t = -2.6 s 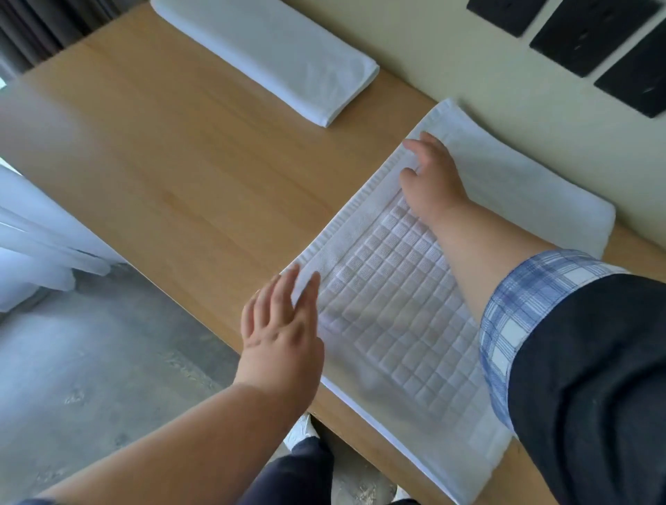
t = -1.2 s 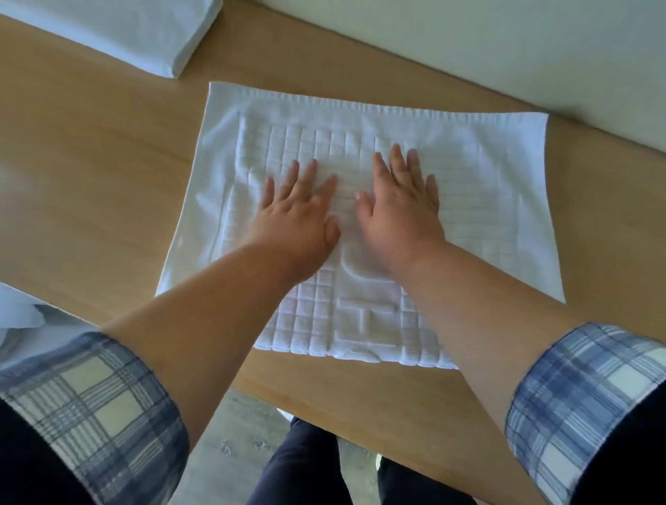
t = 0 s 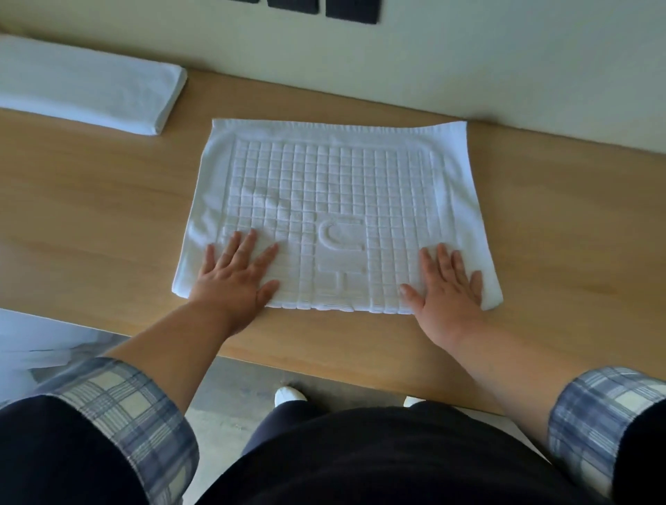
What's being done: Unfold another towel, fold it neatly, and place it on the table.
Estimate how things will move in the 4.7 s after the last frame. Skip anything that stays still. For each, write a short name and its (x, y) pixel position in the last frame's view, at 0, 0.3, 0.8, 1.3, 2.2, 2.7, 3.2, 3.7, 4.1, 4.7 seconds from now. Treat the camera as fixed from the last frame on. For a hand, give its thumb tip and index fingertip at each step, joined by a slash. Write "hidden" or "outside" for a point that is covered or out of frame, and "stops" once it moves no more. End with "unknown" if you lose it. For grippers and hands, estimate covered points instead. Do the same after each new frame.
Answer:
white grid-textured towel: (335, 213) (337, 212) (344, 212) (350, 211) (353, 208) (347, 210) (311, 221) (303, 221) (354, 192) (370, 201)
left hand: (274, 277)/(270, 238) (315, 293)/(305, 253) (465, 315)/(465, 271) (482, 307)/(477, 263) (476, 280)/(482, 273) (451, 277)/(478, 261) (365, 293)/(368, 281) (371, 314)/(383, 280) (379, 294)/(346, 265) (348, 254)/(330, 216)
right hand: (406, 283)/(426, 247) (431, 286)/(450, 255) (463, 264)/(470, 235) (431, 178)/(442, 152) (461, 161)/(475, 155) (478, 144)/(465, 129) (356, 135)/(344, 117) (364, 178)/(344, 167) (410, 206)/(418, 181) (429, 236)/(440, 197)

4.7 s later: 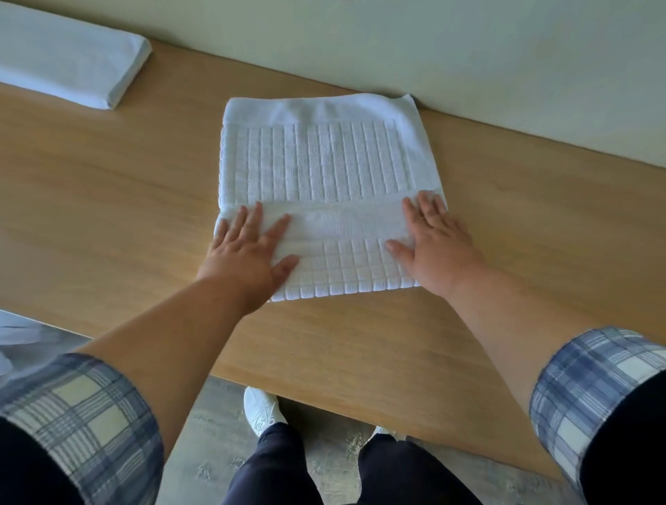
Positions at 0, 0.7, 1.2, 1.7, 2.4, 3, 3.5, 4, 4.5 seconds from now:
white grid-textured towel: (328, 198) (327, 198) (338, 213) (327, 209) (308, 228) (324, 212) (327, 207) (324, 211) (322, 213)
left hand: (295, 255)/(282, 211) (235, 242)/(207, 214) (223, 234)/(201, 221) (225, 276)/(250, 237) (181, 170)/(185, 179) (215, 146)/(213, 150) (305, 209)/(315, 176) (287, 196)/(286, 158) (231, 183)/(215, 151)
right hand: (391, 241)/(409, 199) (428, 220)/(451, 189) (440, 266)/(469, 239) (411, 316)/(418, 272) (463, 258)/(460, 267) (442, 182)/(445, 182) (349, 203)/(357, 169) (353, 202)/(376, 172) (407, 225)/(440, 204)

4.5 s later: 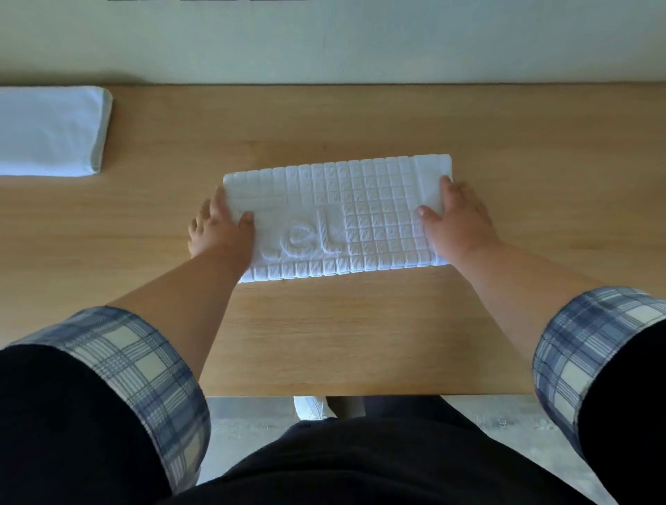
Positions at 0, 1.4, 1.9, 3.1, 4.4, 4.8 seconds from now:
white grid-textured towel: (339, 217) outside outside outside outside outside
left hand: (246, 213)/(221, 186) outside outside outside outside outside
right hand: (421, 206)/(445, 177) (227, 155)/(221, 103) (31, 105)/(25, 60) (58, 114)/(65, 85) (59, 123)/(65, 112) outside

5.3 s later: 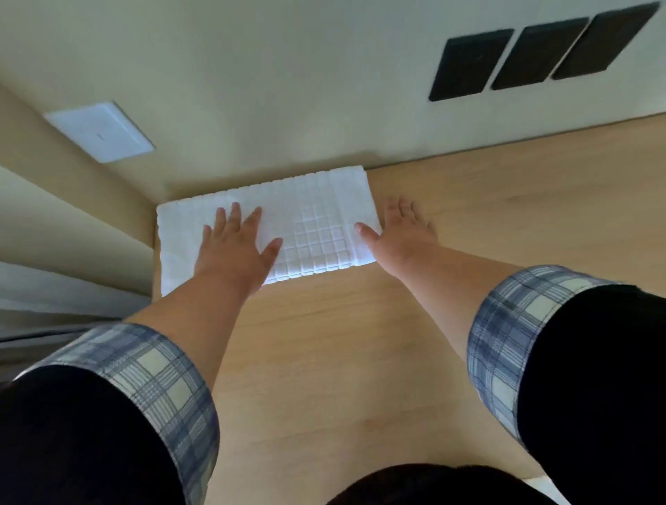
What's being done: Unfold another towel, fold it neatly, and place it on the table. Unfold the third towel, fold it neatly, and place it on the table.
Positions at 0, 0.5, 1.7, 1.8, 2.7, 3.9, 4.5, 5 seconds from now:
left hand: (275, 237)/(253, 206) outside/(643, 259) outside outside outside outside outside outside
right hand: (358, 224)/(391, 195) outside unknown

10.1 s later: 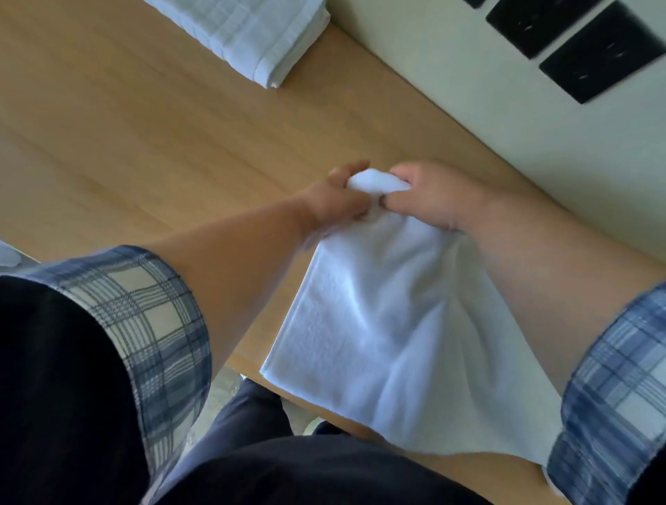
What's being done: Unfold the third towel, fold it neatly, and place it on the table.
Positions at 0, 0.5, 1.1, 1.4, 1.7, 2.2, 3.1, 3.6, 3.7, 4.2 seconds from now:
plain white towel: (421, 318) (416, 297) (421, 294) (438, 290) (445, 284) (473, 278) (462, 283) (477, 288) (481, 286) (474, 279)
left hand: (367, 209)/(367, 168) (371, 144)/(364, 156) (364, 183)/(358, 199) (343, 151)/(332, 171) (343, 142)/(356, 183) (380, 170)/(367, 192) (330, 208)/(332, 216) (345, 263)/(327, 263) (344, 261)/(330, 267) (331, 215)/(332, 232)
right hand: (382, 201)/(388, 203) (380, 164)/(379, 150) (380, 147)/(390, 131) (397, 217)/(416, 191) (397, 217)/(430, 193) (308, 303)/(353, 214) (484, 213)/(487, 215) (441, 238)/(458, 199) (363, 269)/(370, 224) (338, 290)/(347, 243)

